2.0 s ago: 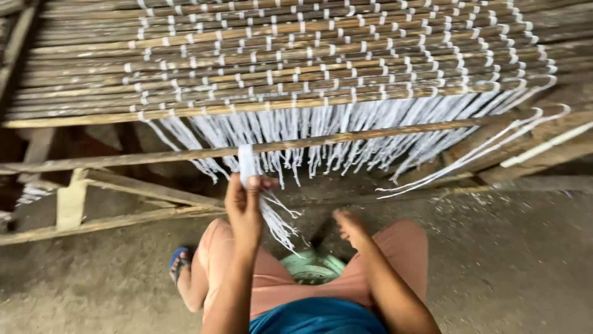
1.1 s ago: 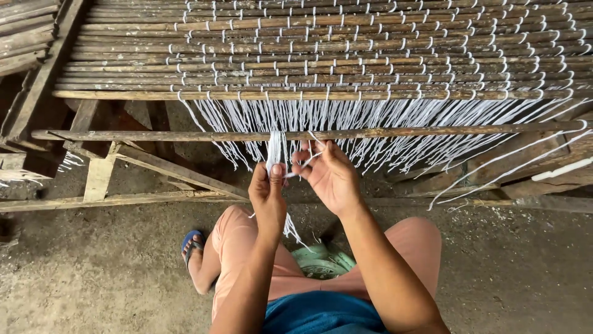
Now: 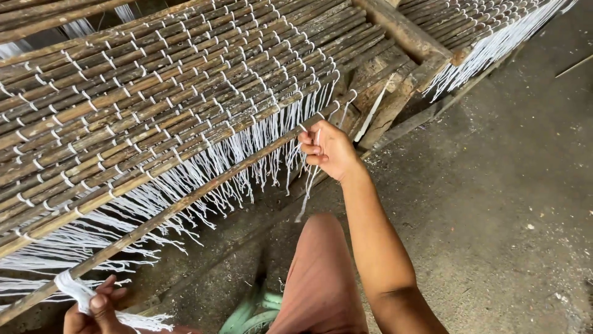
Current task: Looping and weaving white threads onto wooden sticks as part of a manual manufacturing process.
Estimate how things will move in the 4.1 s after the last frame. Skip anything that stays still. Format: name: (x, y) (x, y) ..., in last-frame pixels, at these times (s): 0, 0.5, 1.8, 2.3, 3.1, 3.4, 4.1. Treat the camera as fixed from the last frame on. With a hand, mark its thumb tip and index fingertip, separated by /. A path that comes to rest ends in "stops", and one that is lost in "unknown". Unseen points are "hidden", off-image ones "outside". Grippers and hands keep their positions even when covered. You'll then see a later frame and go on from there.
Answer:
bundle of white threads: (79, 292) (100, 272) (93, 284) (76, 298) (94, 279) (95, 285) (97, 285)
left hand: (92, 292)/(101, 290) (113, 283)/(124, 284) (99, 301)/(109, 289) (89, 309)/(95, 305) (99, 299)/(113, 287) stops
right hand: (312, 128)/(314, 133) (274, 199)/(276, 202) (111, 257)/(109, 252) (248, 169)/(247, 182) (254, 226)/(260, 229) (158, 283)/(158, 290) (116, 280)/(118, 264)

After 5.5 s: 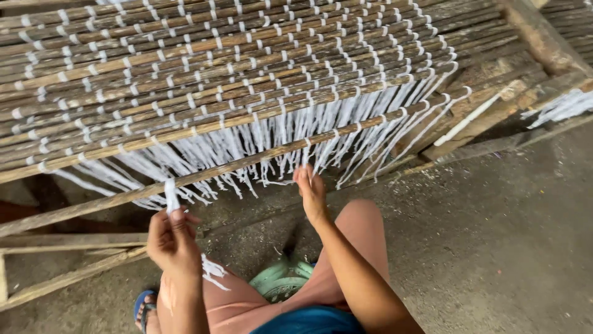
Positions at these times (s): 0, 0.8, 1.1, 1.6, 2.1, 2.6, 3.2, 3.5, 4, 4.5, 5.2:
bundle of white threads: (172, 199) (184, 193) (185, 194) (181, 196) (172, 195) (178, 194) (158, 198) (161, 198) (161, 198) (160, 199) (166, 198)
left hand: (176, 212)/(186, 215) (178, 204)/(189, 197) (179, 207)/(191, 201) (174, 211)/(188, 207) (162, 207)/(175, 206) (175, 207)/(182, 203) (151, 209)/(156, 208) (162, 209)/(169, 207) (163, 207)/(173, 206) stops
right hand: (304, 172)/(295, 183) (197, 184)/(194, 182) (215, 175)/(211, 172) (232, 170)/(227, 172) (239, 177)/(231, 188) (220, 226)/(214, 216) (222, 174)/(226, 183) (266, 159)/(257, 172) (279, 154)/(266, 168) (269, 163)/(256, 177) (275, 174)/(259, 193)

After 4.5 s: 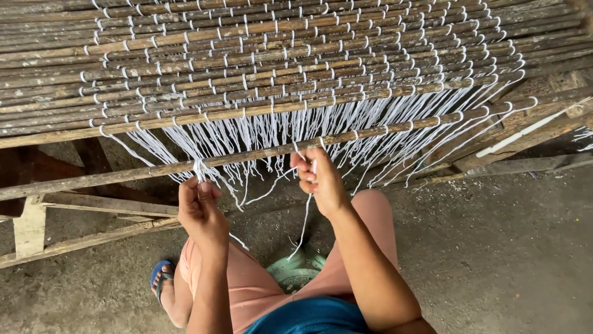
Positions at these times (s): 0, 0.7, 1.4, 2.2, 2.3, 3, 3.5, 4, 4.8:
bundle of white threads: (199, 173) (203, 173) (205, 172) (161, 174) (167, 173) (169, 175) (172, 176) (175, 175) (166, 181)
left hand: (201, 182)/(210, 182) (203, 183)/(212, 181) (201, 185)/(208, 183) (155, 186)/(160, 182) (168, 182)/(173, 183) (172, 187)/(177, 185) (164, 194)/(172, 189) (178, 187)/(174, 181) (156, 190)/(173, 185)
right hand: (307, 150)/(291, 163) (308, 163)/(290, 180) (235, 184)/(233, 182) (221, 160)/(215, 168) (236, 159)/(222, 167) (250, 190)/(246, 199) (226, 224)/(234, 235) (191, 167)/(195, 175) (171, 185)/(175, 174)

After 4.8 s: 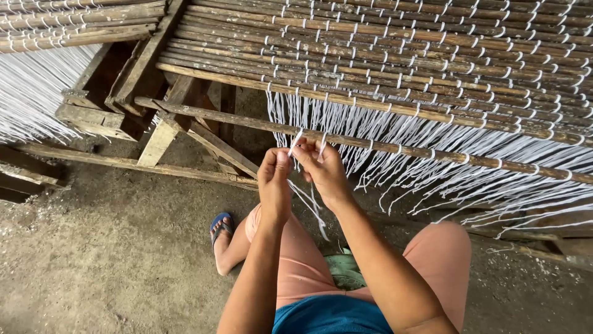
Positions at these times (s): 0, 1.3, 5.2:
bundle of white threads: (294, 146) (267, 134) hidden
left hand: (284, 150)/(296, 151) (263, 138)/(268, 142) (324, 116)/(334, 152)
right hand: (293, 151)/(295, 143) (326, 141)/(306, 150) unknown

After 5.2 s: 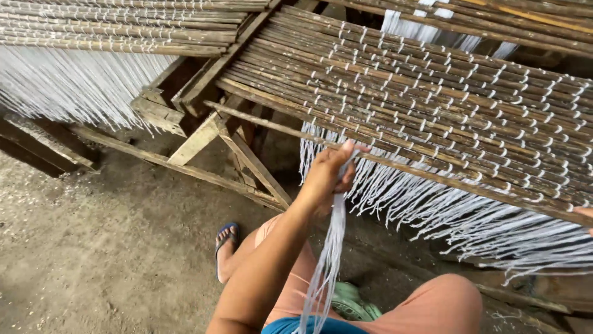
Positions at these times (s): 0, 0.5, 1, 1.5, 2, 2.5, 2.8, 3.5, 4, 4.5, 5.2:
wooden stick: (398, 166) (373, 193) (360, 181) stops
bundle of white threads: (337, 209) (403, 218) (402, 207) (399, 206) (391, 194) (380, 184) (382, 193) (365, 191) (346, 179) (341, 179) (371, 191)
left hand: (354, 137)/(357, 169) (412, 191)/(415, 217) (397, 215)/(404, 221) (401, 217)/(401, 215) (388, 200)/(389, 203) (375, 188)/(378, 192) (382, 203)/(385, 208) (359, 202)/(362, 207) (348, 191)/(345, 197) (344, 191)/(340, 199) (369, 202)/(372, 201)

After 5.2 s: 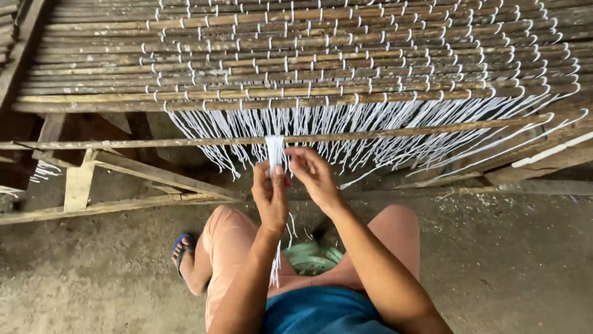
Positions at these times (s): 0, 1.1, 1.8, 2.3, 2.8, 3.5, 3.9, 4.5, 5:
bundle of white threads: (275, 157) (272, 158) (271, 156) (254, 154) (253, 154) (270, 150) (273, 152) (271, 152) (255, 153)
left hand: (278, 168)/(281, 166) (274, 169)/(278, 169) (285, 172)/(278, 167) (262, 166)/(269, 170) (260, 165)/(269, 167) (266, 164)/(274, 160) (267, 165)/(275, 159) (264, 166)/(271, 162) (259, 168)/(260, 166)
right hand: (288, 168)/(287, 158) (296, 160)/(286, 147) (342, 144)/(340, 134) (381, 142)/(368, 145) (496, 128)/(476, 138) (307, 212)/(311, 216) (279, 151)/(280, 146) (281, 148)/(279, 142) (408, 139)/(396, 145)

